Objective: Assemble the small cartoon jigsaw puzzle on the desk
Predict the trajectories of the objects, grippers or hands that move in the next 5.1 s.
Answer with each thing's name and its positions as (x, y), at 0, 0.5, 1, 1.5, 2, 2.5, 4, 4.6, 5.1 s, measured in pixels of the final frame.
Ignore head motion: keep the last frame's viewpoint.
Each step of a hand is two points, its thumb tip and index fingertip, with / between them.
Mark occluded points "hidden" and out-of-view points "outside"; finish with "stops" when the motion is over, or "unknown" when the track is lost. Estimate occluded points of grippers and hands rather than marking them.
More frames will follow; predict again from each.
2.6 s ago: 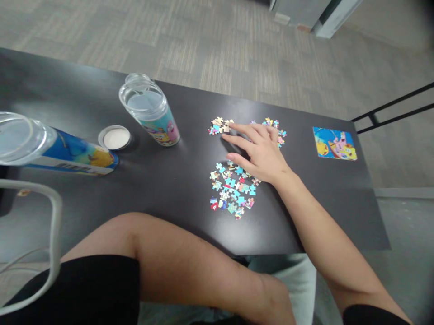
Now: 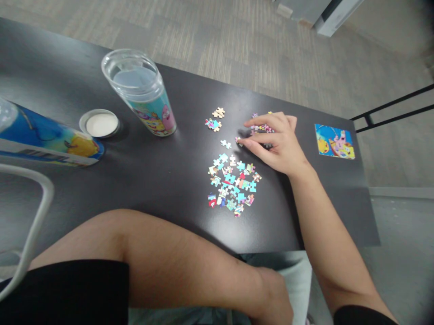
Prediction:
pink and blue puzzle piece: (209, 123) (209, 123) (209, 123) (209, 123) (209, 123) (209, 123) (209, 123) (234, 122) hidden
turquoise puzzle piece: (216, 125) (216, 125) (216, 125) (219, 125) (238, 121) (239, 120) hidden hidden hidden
pinkish patterned puzzle piece: (239, 141) (241, 155) stops
left hand: (259, 319)/outside (257, 323)/outside (263, 318)/outside (259, 318)/outside (260, 320)/outside (263, 319)/outside (262, 319)/(267, 321) (270, 317)/(276, 316) (271, 316)/(279, 316)
right hand: (241, 142)/(238, 147) (242, 147)/(234, 142) (211, 154)/(202, 138) (221, 150)/(213, 131) (239, 139)/(233, 123) (240, 138)/(236, 124) (239, 140)/(234, 121) (235, 140)/(228, 129) (217, 143)/(209, 124)

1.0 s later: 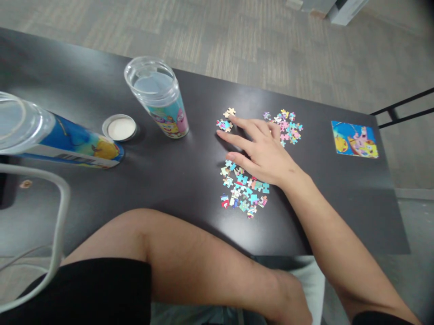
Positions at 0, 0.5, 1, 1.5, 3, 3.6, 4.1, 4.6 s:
pink and blue puzzle piece: (220, 124) (220, 124) (220, 124) (220, 124) (220, 124) (245, 122) hidden hidden
turquoise puzzle piece: (227, 126) (231, 125) (250, 121) (251, 119) hidden hidden hidden hidden
tan-backed turquoise puzzle piece: (230, 113) (230, 113) (230, 113) (230, 113) (230, 113) (230, 113) (228, 115) (232, 127)
left hand: (275, 321)/outside (272, 321)/outside (272, 322)/outside (275, 322)/outside (274, 322)/(280, 324) (283, 321)/(289, 321) (284, 320)/(293, 321) (290, 321)/(292, 310)
right hand: (223, 155)/(214, 138) (233, 150)/(224, 131) (252, 139)/(244, 123) (252, 137)/(247, 124) (251, 140)/(245, 121) (247, 140)/(239, 129) (228, 143)/(220, 124) (235, 148)/(225, 136)

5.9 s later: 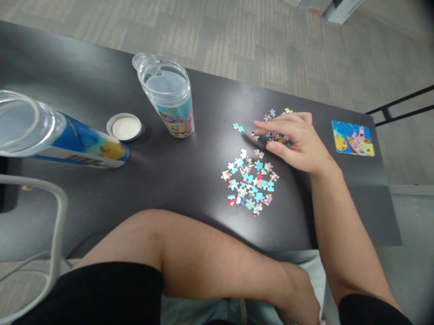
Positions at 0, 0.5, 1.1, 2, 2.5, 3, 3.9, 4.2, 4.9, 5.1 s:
tan-backed turquoise puzzle piece: (238, 127) (251, 127) hidden hidden hidden hidden hidden hidden hidden hidden
left hand: (287, 322)/(290, 324) (284, 320)/outside (279, 322)/(266, 316) outside/(313, 324) unknown
right hand: (264, 146)/(246, 130) (262, 143)/(250, 135) (270, 121)/(261, 111) (280, 118)/(273, 108) (283, 144)/(282, 124) (276, 172)/(270, 150) (289, 163)/(294, 137) (277, 162)/(282, 137) (267, 167)/(276, 139) (263, 170)/(277, 139)

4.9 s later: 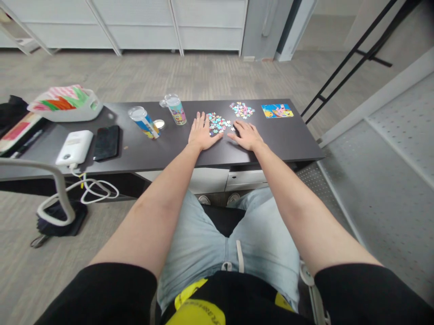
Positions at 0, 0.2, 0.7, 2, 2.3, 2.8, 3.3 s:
left hand: (222, 133)/(207, 115) (210, 141)/(197, 124) (206, 145)/(201, 131) stops
right hand: (227, 134)/(233, 123) (226, 136)/(234, 122) (229, 142)/(234, 127) (235, 142)/(235, 132) (236, 142)/(237, 132) (238, 145)/(240, 134) (238, 145)/(241, 133)

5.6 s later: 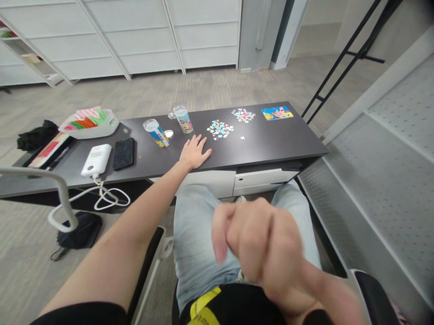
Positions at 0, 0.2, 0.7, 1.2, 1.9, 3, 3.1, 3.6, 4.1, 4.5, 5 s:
left hand: (210, 150)/(205, 138) (214, 149)/(204, 136) (228, 133)/(221, 119) (221, 123)/(223, 124) (219, 123)/(221, 122) (219, 121)/(215, 124) (220, 124)/(216, 126) (225, 133)/(216, 133) (224, 127)/(228, 127) (221, 126)/(224, 125) (222, 128)/(222, 125)
right hand: (222, 295)/(231, 259) (222, 165)/(229, 164) (234, 136)/(237, 136) (231, 127)/(233, 128) (234, 131)/(238, 130) (227, 132)/(229, 131) (226, 134)/(228, 132) (228, 135)/(230, 133) (227, 129)/(230, 129) stops

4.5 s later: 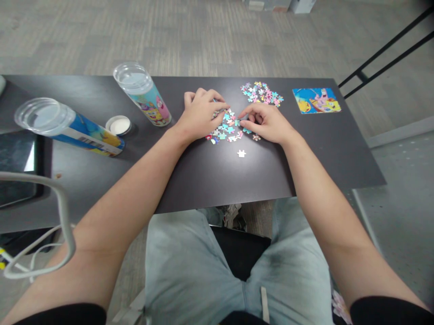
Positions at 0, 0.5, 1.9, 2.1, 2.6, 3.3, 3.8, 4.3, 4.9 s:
white puzzle piece: hidden hidden (244, 125) (245, 131) (243, 150) (242, 152) stops
left hand: (226, 115)/(229, 114) (225, 118)/(225, 113) (245, 142)/(234, 123) (241, 154)/(237, 125) (239, 151)/(239, 109) (240, 149)/(238, 105) (235, 138)/(232, 112) (232, 122)/(232, 121) (224, 113)/(228, 109)
right hand: (238, 126)/(239, 122) (239, 126)/(238, 122) (241, 131)/(241, 123) (240, 138)/(245, 128) (239, 156)/(244, 147) (237, 154)/(244, 145) (241, 124)/(245, 122) (242, 125)/(233, 122) (246, 121)/(239, 117)

